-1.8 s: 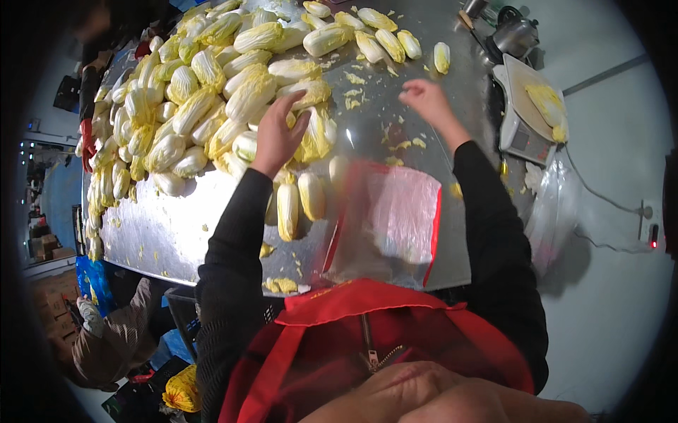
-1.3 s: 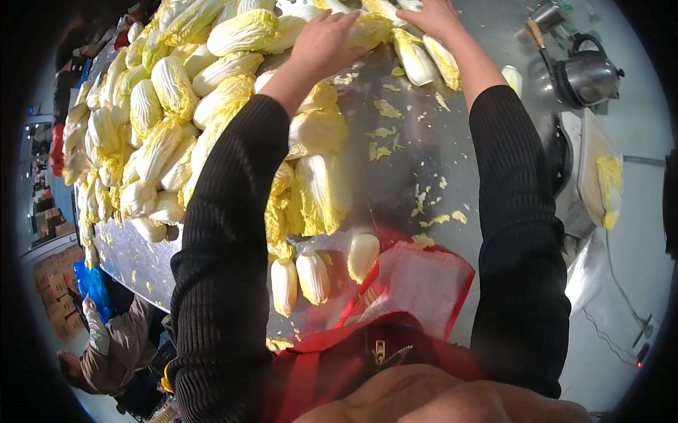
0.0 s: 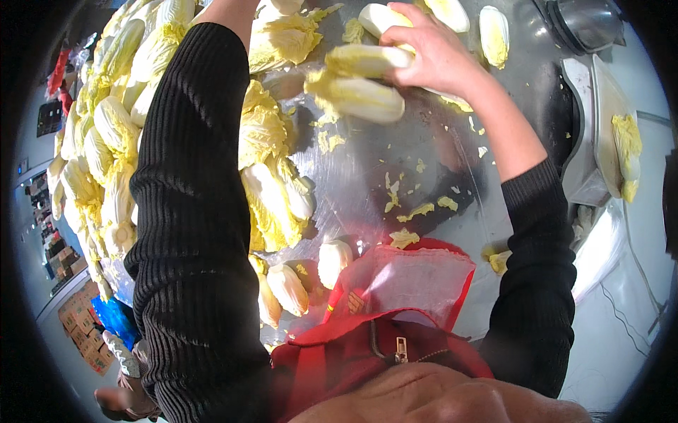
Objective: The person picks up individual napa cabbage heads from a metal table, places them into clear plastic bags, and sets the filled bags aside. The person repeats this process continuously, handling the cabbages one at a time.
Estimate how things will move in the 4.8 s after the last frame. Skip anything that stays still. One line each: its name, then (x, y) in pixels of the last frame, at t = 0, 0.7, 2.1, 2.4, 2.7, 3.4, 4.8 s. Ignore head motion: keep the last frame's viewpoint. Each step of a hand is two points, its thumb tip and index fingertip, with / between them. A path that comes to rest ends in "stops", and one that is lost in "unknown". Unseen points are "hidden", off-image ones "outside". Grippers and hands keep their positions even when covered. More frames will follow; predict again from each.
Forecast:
small napa cabbage: (369, 60) (381, 91) (376, 110) (408, 147) (384, 320) (342, 342) (330, 313)
small napa cabbage: hidden hidden hidden hidden (470, 207) (470, 207) (462, 229)
pale napa cabbage: (358, 97) (361, 148) stops
tapered napa cabbage: (386, 21) (397, 48) (390, 64) (413, 75) stops
small yellow-tipped napa cabbage: hidden hidden (372, 239) (371, 219) stops
large napa cabbage: (281, 40) (281, 40) (304, 38) (251, 58) (251, 58) hidden hidden
left hand: outside outside (311, 81)/(283, 68) (297, 174)/(258, 154) (367, 316)/(370, 281) (348, 336)/(331, 318) (344, 307)/(318, 294)
right hand: (394, 72)/(384, 39) (406, 102)/(396, 76) (397, 124)/(391, 88) (415, 168)/(424, 125) (387, 293)/(382, 260) (371, 308)/(367, 292) (447, 242)/(470, 198)

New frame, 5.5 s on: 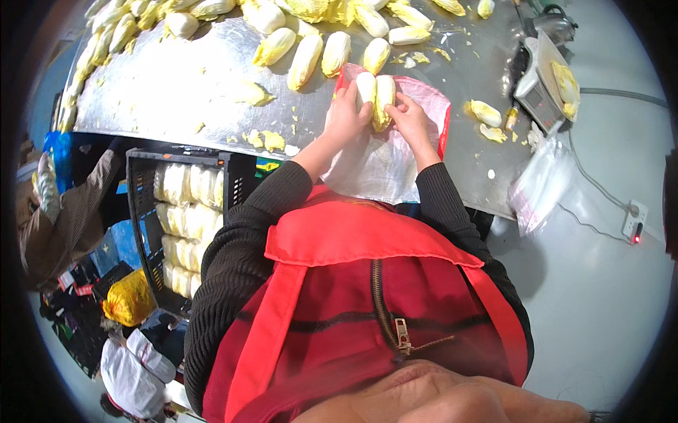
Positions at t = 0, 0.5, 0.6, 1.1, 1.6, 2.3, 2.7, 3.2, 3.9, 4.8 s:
red-edged woven plastic sheet: (387, 143) (387, 143) (387, 143) (387, 143) (387, 143) (380, 139) (386, 137) (404, 124) (434, 146) (446, 149)
clear plastic bag: hidden hidden hidden hidden hidden hidden hidden (348, 137) (386, 122) (414, 116)
small napa cabbage: (366, 91) (366, 91) (366, 91) (367, 90) (366, 91) (367, 95) (378, 102) (380, 89) (415, 118) (451, 133)
small napa cabbage: (383, 102) (384, 100) (384, 100) (385, 98) (385, 99) (385, 101) (393, 101) hidden hidden (455, 124)
slender napa cabbage: (305, 60) (305, 60) (298, 62) (300, 49) (400, 87) (403, 108) (408, 100) hidden hidden hidden
left hand: (372, 106)/(352, 80) (386, 115)/(363, 82) (388, 108)/(371, 81) (382, 114)/(359, 81) (379, 115)/(357, 78) (355, 89)/(351, 63) (374, 100)/(367, 95) (367, 110)/(372, 108) (387, 122)/(388, 119) (427, 90)/(426, 88)
right hand: (385, 105)/(395, 93) (316, 53)/(333, 34) (292, 53)/(310, 32) (287, 72)/(292, 38) (412, 103)/(408, 80) (412, 117)/(451, 100) (403, 103)/(408, 96) (375, 119)/(393, 79) (400, 143)/(420, 107) (442, 168)/(474, 132)

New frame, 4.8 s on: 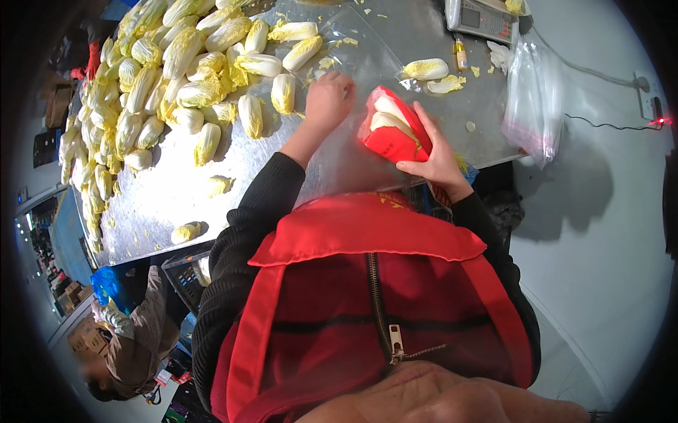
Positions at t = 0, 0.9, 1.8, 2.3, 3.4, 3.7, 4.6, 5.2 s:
red-edged woven plastic sheet: (403, 135) (388, 129) (382, 99) (375, 93) (384, 117) (384, 116) (402, 3) (438, 11)
clear plastic bag: (355, 122) (376, 92) (384, 60) (381, 60) (378, 111) (376, 115) (363, 109) (386, 136)
small napa cabbage: (388, 125) hidden hidden hidden (324, 114) stops
small napa cabbage: (390, 110) hidden hidden hidden (365, 110) stops
left hand: (352, 90)/(350, 88) (418, 130)/(423, 119) (388, 119)/(362, 83) (375, 112)/(344, 78) (359, 130)/(365, 136) (354, 128)/(360, 137) (322, 63)/(346, 72) (354, 163)/(364, 177)
right hand: (400, 163)/(416, 104) (391, 124)/(398, 107) (404, 69)/(398, 54) (390, 63)/(400, 41) (422, 149)/(427, 126) (421, 156)/(420, 149) unknown

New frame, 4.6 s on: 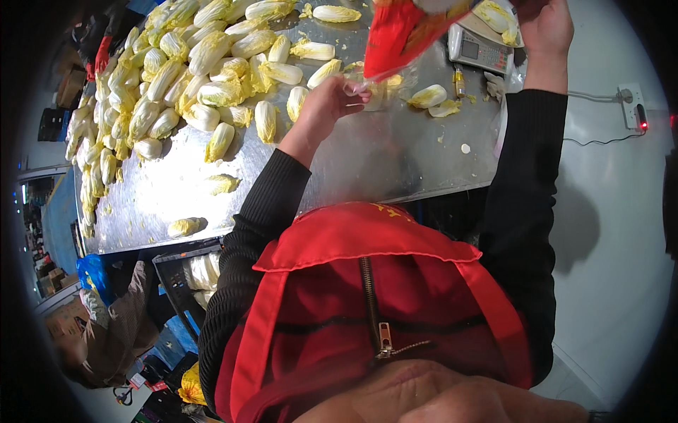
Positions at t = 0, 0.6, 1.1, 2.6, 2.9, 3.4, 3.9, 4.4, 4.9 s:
red-edged woven plastic sheet: (413, 26) (443, 39) (416, 53) stops
clear plastic bag: (371, 122) (389, 150) (383, 156) (370, 144) (374, 144) stops
small napa cabbage: (379, 107) (379, 107) (379, 107) (379, 107) (379, 107) (379, 107) (354, 115) stops
left hand: (339, 77)/(359, 87) (358, 172)/(366, 186) (356, 164)/(343, 167) (367, 180)/(363, 161) (363, 176)/(363, 164) (369, 162)/(366, 158) (376, 170)/(386, 161) (367, 169)/(379, 156) (371, 176)/(382, 161)
right hand: outside (468, 62)/(454, 64) (415, 138)/(422, 140) (408, 135)/(412, 139) (391, 187)/(391, 182) (386, 180)/(381, 161) (362, 129)/(374, 116) (392, 190)/(387, 181) (412, 93)/(438, 81)

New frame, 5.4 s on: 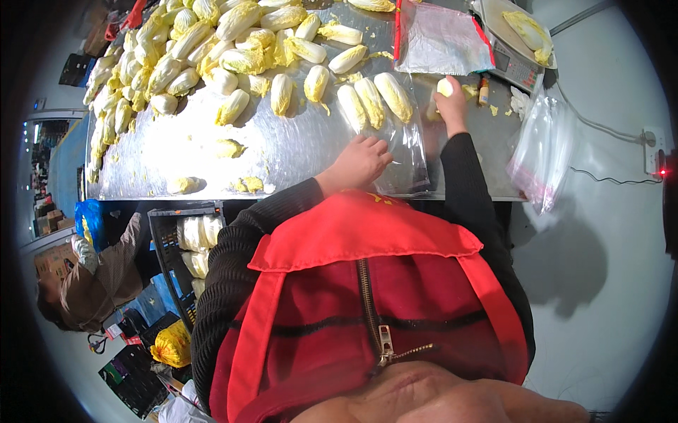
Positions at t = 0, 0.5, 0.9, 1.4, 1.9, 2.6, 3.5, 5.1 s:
small napa cabbage: (352, 108) (352, 108) (352, 108) (352, 108) (354, 118) (351, 120) (356, 120) (354, 88)
small napa cabbage: (370, 102) (370, 102) (370, 102) (370, 102) (371, 110) (372, 119) (377, 114) (375, 89)
slender napa cabbage: (393, 97) (393, 97) (393, 97) (393, 97) (393, 95) (392, 96) (399, 97) (410, 95)
short napa cabbage: (443, 92) (399, 177) (410, 149) (389, 123) (392, 116) (389, 115) (397, 118) hidden
left hand: (382, 165)/(382, 160) (385, 152)/(384, 148) (390, 156)/(390, 148) (395, 165)/(400, 159) (376, 93)/(368, 88) (372, 92)/(368, 88) (370, 93)/(378, 81) (401, 115)/(420, 99)
right hand: (435, 91)/(448, 75) (407, 181)/(397, 160) (420, 152)/(413, 133) (391, 137)/(397, 115) (397, 124)/(404, 109) (392, 125)/(409, 108) (394, 133)/(403, 120) (384, 169)/(381, 162)

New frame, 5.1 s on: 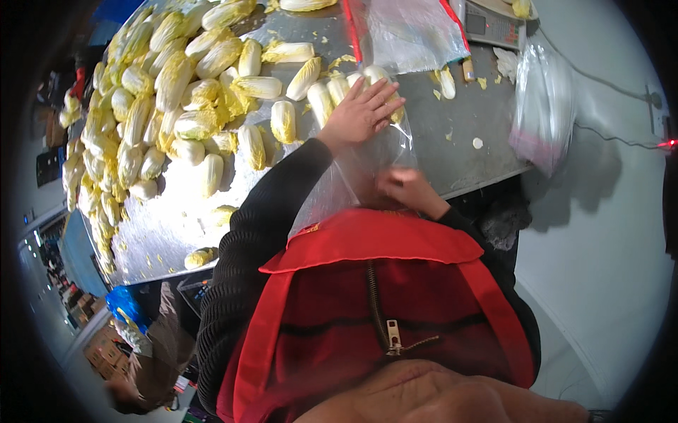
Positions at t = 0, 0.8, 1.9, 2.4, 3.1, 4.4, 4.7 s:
clear plastic bag: (360, 143) (366, 139) (367, 148) (372, 147) (365, 152) (360, 127) (349, 136)
small napa cabbage: (321, 104) (321, 104) (321, 104) (321, 104) (321, 104) (325, 129) (316, 133)
small napa cabbage: (340, 91) (340, 91) (340, 91) (340, 91) (340, 91) (352, 117) (339, 124)
slender napa cabbage: (386, 91) (386, 91) (386, 91) (386, 91) (386, 91) (403, 112) (386, 119)
short napa cabbage: hidden (366, 100) (366, 100) (366, 100) (366, 100) (378, 125) (361, 128)
left hand: (385, 119)/(402, 96) (356, 155)/(353, 159) (340, 174)/(343, 176) (339, 173)/(341, 175) (326, 152)/(328, 143) (287, 95)/(289, 90) (283, 128)/(291, 131)
right hand: (384, 184)/(380, 176) (432, 134)/(429, 133) (360, 195)/(362, 191) (363, 197)/(368, 195) (459, 190)/(469, 189) (434, 71)/(426, 73) (413, 100)/(409, 108)

